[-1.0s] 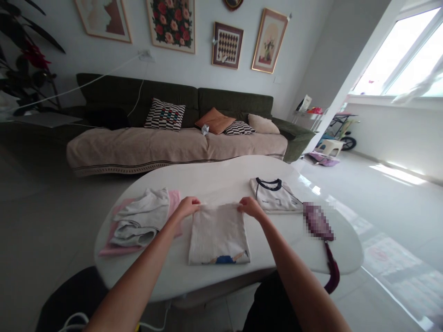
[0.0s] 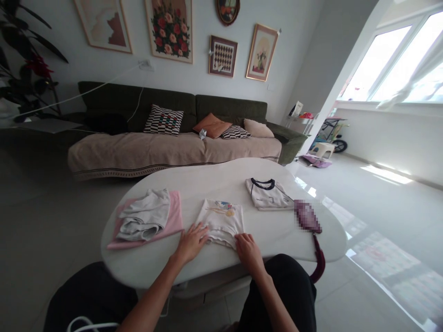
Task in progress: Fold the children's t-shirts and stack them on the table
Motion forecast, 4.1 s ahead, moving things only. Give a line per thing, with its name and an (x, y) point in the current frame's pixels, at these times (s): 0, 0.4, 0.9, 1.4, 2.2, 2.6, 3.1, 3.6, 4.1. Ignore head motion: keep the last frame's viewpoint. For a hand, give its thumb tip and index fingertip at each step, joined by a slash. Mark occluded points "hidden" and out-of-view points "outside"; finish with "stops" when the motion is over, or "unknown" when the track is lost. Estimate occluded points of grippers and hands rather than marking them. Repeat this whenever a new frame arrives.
white t-shirt with colorful cartoon print: (221, 222) (223, 235) (220, 233) (210, 234) (214, 238) stops
left hand: (208, 236)/(209, 228) (209, 220)/(209, 218) (215, 233)/(216, 220) (205, 226)/(206, 216) (204, 224)/(199, 212) (204, 225)/(199, 211) unknown
right hand: (239, 242)/(233, 238) (212, 264)/(208, 262) (229, 236)/(226, 223) (219, 234)/(216, 226) (233, 218)/(228, 210) (231, 212)/(226, 212) (234, 215)/(229, 214) (229, 211)/(228, 213) (228, 210)/(227, 213)

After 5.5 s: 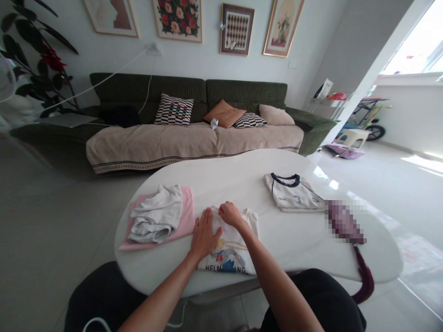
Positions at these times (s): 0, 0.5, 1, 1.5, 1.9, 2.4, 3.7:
white t-shirt with colorful cartoon print: (227, 243) (228, 242) (235, 246) (245, 249) (296, 251) (320, 182) (307, 194)
left hand: (220, 228)/(211, 210) (220, 228)/(213, 210) (222, 228)/(215, 212) (210, 239)/(207, 236) (245, 237)/(239, 225) (285, 184)/(282, 179) (161, 215)/(162, 214)
right hand: (222, 210)/(221, 213) (229, 212)/(227, 216) (240, 234)/(245, 217) (261, 245)/(258, 241) (284, 236)/(279, 232) (324, 184)/(321, 181) (276, 238)/(272, 231)

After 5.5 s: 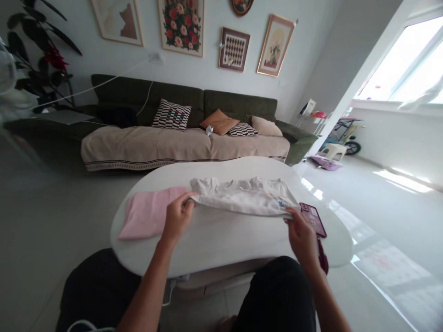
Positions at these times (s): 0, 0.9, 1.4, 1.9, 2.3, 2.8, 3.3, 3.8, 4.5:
light grey t-shirt with blue lettering: (242, 196) (222, 217) (234, 213) (230, 215) (235, 161) (224, 218) (228, 219) (228, 221) (222, 215)
left hand: (192, 202)/(198, 196) (225, 223)/(228, 226) (236, 184)/(236, 180) (203, 147)/(203, 148) (199, 149)/(202, 150) (195, 235)/(192, 223) (216, 226)/(215, 214) (222, 230)/(221, 213) (222, 226)/(219, 211)
right hand: (292, 222)/(285, 213) (224, 238)/(221, 218) (242, 237)/(241, 239) (285, 153)/(288, 162) (283, 168)/(281, 167) (252, 233)/(247, 228) (241, 224)/(244, 212) (213, 193)/(214, 187) (230, 188)/(235, 183)

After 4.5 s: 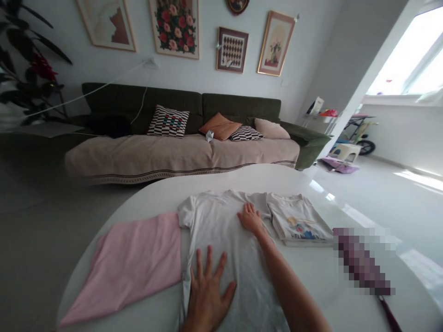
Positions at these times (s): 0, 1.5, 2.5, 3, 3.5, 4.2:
light grey t-shirt with blue lettering: (228, 254) (243, 269) (242, 273) (245, 271) (253, 270) (251, 267)
left hand: (230, 284)/(224, 255) (184, 204)/(183, 205) (176, 218)/(174, 218) (178, 208)/(176, 211) (206, 188)/(207, 190) (199, 202)/(200, 203)
right hand: (237, 212)/(242, 204) outside outside outside (250, 329)/(249, 320) outside/(248, 322)

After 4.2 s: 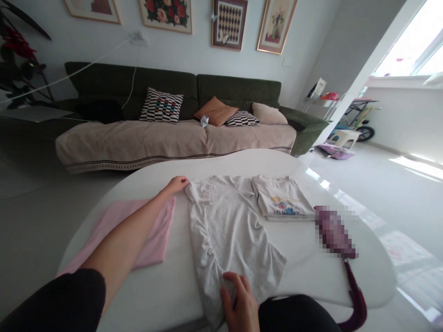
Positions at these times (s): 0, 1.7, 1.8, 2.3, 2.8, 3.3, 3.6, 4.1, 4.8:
light grey t-shirt with blue lettering: (232, 237) (222, 237) (221, 237) (216, 243) (215, 243) (211, 240) (210, 237) (207, 241) (210, 252)
left hand: (188, 183)/(189, 184) (204, 203)/(202, 192) (204, 203)/(202, 192) (203, 203)/(202, 192) (204, 204)/(202, 193) (204, 204)/(202, 193) (208, 203)/(204, 191) (201, 313)/(197, 271) (166, 330)/(198, 295)

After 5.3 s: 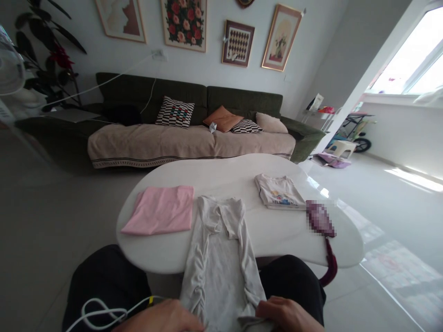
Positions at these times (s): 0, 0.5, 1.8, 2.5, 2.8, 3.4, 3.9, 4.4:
light grey t-shirt with blue lettering: (221, 258) (221, 228) (235, 197) (234, 222) (234, 225) (226, 231) stops
right hand: (280, 327)/(257, 327) (237, 206)/(239, 206) (252, 224)/(245, 222) (251, 231)/(248, 224) (223, 253)/(219, 241) (234, 231)/(237, 217) (234, 210)/(238, 199) (251, 229)/(255, 225)

